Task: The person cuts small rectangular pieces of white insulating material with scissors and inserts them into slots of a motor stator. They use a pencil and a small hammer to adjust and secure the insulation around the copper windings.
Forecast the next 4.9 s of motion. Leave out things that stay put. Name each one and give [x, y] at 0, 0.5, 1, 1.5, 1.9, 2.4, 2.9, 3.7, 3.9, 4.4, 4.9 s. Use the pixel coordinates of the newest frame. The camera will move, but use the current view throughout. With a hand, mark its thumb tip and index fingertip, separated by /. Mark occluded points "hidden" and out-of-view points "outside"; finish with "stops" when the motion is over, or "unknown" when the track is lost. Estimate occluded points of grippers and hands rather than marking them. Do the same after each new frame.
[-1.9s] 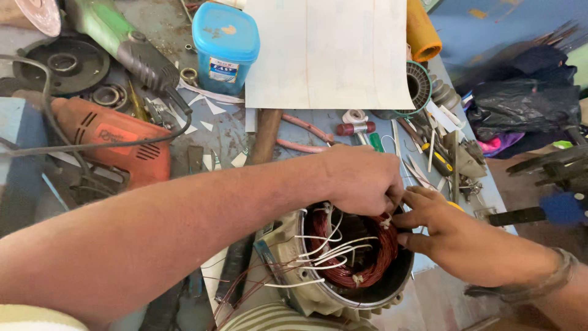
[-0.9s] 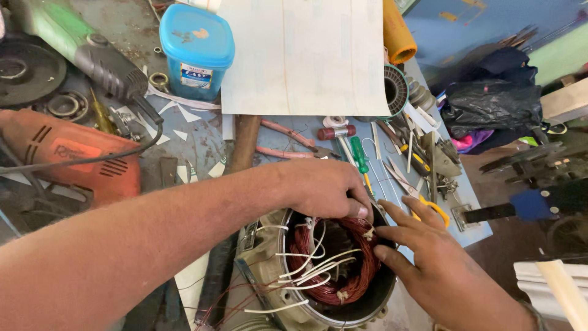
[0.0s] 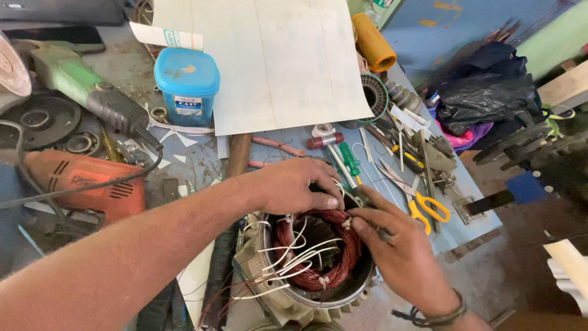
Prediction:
motor stator with copper windings: [309, 256] [310, 253] [302, 242] [298, 245] stops
small white insulation paper piece: hidden hidden hidden hidden [327, 215] [346, 182] [303, 191] [281, 193] [277, 192] [281, 193] [272, 197]
left hand: [332, 208]/[339, 203] [323, 199]/[330, 191] [246, 186]/[228, 166] [256, 202]/[238, 163] [254, 202]/[238, 164] [254, 199]/[237, 171] [269, 197]/[247, 182] [266, 198]/[252, 178] [261, 194]/[252, 170] [251, 211]/[245, 178] [248, 212]/[253, 177]
right hand: [357, 221]/[355, 211] [360, 218]/[360, 199] [314, 179]/[300, 150] [293, 205]/[285, 186] [328, 182]/[324, 172] [340, 170]/[341, 159] [295, 186]/[299, 176] [297, 190]/[293, 185] [285, 187]/[283, 184] [292, 187]/[291, 179] [277, 198]/[282, 189]

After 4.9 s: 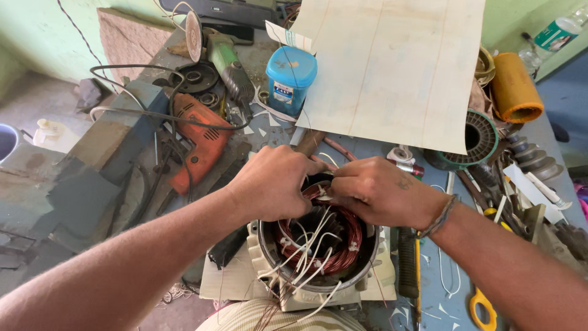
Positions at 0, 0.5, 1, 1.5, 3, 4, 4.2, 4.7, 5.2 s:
small white insulation paper piece: [325, 198] [325, 195] [324, 197] [323, 198] [355, 203] [369, 221] [373, 224] [349, 219] [341, 241]
left hand: [303, 204]/[321, 177] [299, 205]/[320, 168] [302, 206]/[319, 173] [303, 208]/[326, 176] [337, 205]/[336, 198] [347, 219]/[353, 213] [348, 226]/[360, 215] [354, 213]/[366, 199] [342, 222]/[342, 207]
right hand: [333, 204]/[340, 198] [345, 202]/[346, 194] [342, 206]/[337, 197] [332, 209]/[340, 202] [375, 220]/[376, 199] [375, 241]/[381, 249] [383, 245]/[394, 258] [371, 235]/[382, 227] [353, 261]/[361, 253]

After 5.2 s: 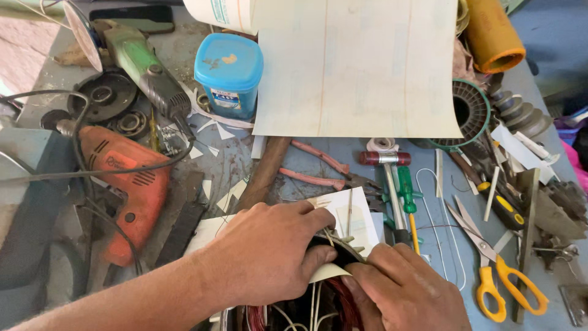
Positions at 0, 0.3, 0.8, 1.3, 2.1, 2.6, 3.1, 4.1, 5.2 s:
small white insulation paper piece: [330, 271] [343, 268] [355, 254] [353, 252] [349, 253] [347, 254] [348, 248] [351, 235] [351, 225]
green-handled screwdriver with yellow shaft: [413, 230] [413, 230] [431, 230] [493, 293] outside [544, 275] outside [480, 108] [501, 92]
left hand: [327, 256]/[324, 228] [325, 247]/[326, 221] [337, 249]/[346, 224] [313, 251]/[322, 235] [313, 255]/[315, 239] [307, 255]/[311, 243] [306, 243]/[305, 235] [314, 221]/[319, 209] [312, 212]/[317, 202]
right hand: [347, 282]/[354, 269] [421, 249]/[412, 234] [420, 188]/[420, 193] [556, 278]/[563, 291] outside outside/[559, 259] outside/[573, 155] [564, 24]/[482, 94] [543, 38]/[465, 87]

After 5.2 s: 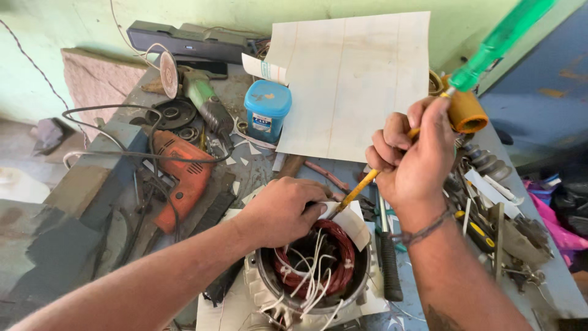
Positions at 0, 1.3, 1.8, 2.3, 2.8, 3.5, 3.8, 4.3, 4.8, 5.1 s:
small white insulation paper piece: [350, 222] [335, 262] [344, 255] [329, 235] [327, 230] [319, 222] hidden hidden hidden hidden
green-handled screwdriver with yellow shaft: [427, 118] [393, 193] stops
left hand: [321, 208]/[325, 204] [318, 235]/[322, 218] [322, 233]/[326, 220] [328, 229]/[330, 203] [304, 242]/[320, 195] [305, 228]/[311, 189] [303, 227]/[307, 218] [308, 229]/[304, 221] [304, 237]/[299, 225] [303, 237]/[297, 228]
right hand: [452, 99]/[419, 123] [346, 277]/[343, 260] [344, 252]/[340, 241] [336, 242]/[333, 228] [355, 244]/[336, 228] [339, 231]/[328, 220] [350, 236]/[342, 224] [346, 234]/[345, 229] [336, 227]/[340, 225] [331, 226]/[331, 218]

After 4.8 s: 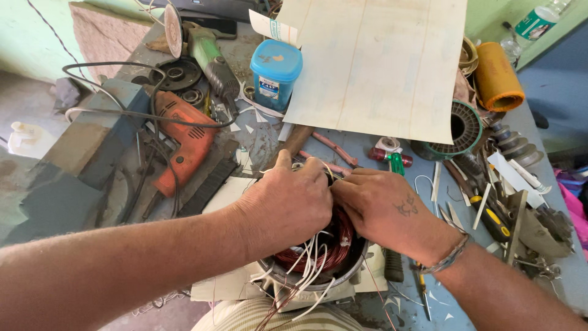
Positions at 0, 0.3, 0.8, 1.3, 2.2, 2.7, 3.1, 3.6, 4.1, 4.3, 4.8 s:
small white insulation paper piece: hidden hidden hidden hidden hidden hidden [341, 193] [367, 202] [369, 201] stops
left hand: [306, 212]/[302, 200] [305, 213]/[300, 203] [299, 214]/[292, 209] [292, 213]/[285, 210] [280, 218]/[274, 218] [312, 197]/[314, 188] [327, 191]/[336, 184] [343, 199]/[355, 201] [348, 202]/[350, 198] [350, 204]/[355, 204] [363, 179]/[357, 180]
right hand: [341, 205]/[345, 203] [336, 203]/[336, 195] [342, 211]/[342, 206] [329, 198]/[332, 193] [320, 201]/[323, 196] [338, 211]/[334, 200] [351, 200]/[347, 194] [370, 214]/[369, 194] [354, 228]/[358, 210] [351, 236]/[362, 210] [363, 222]/[368, 218]

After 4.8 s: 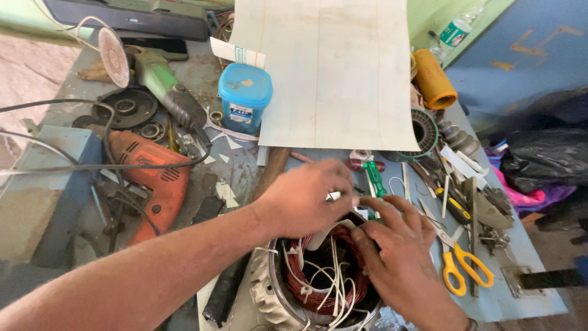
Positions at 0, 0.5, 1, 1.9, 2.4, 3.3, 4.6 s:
small white insulation paper piece: [360, 213] [417, 180] [363, 206] [363, 206] hidden hidden hidden
small red-headed mallet: [370, 184] [370, 184] [370, 184] [407, 201] [423, 230] [439, 240] [429, 254]
flat black bar: [208, 211] [182, 238] [65, 239] [376, 148] [457, 143] [484, 141] [485, 159]
left hand: [353, 199]/[345, 198] [203, 250]/[181, 214] [80, 198]/[65, 191] [401, 177]/[378, 151] [429, 152]/[405, 119] [442, 138]/[440, 100] [431, 126]/[411, 107]
right hand: [356, 237]/[359, 232] [440, 202]/[444, 197] [380, 246]/[383, 241] [386, 242]/[395, 205] [401, 269]/[392, 263] [415, 253]/[407, 253] [390, 271]/[390, 259]

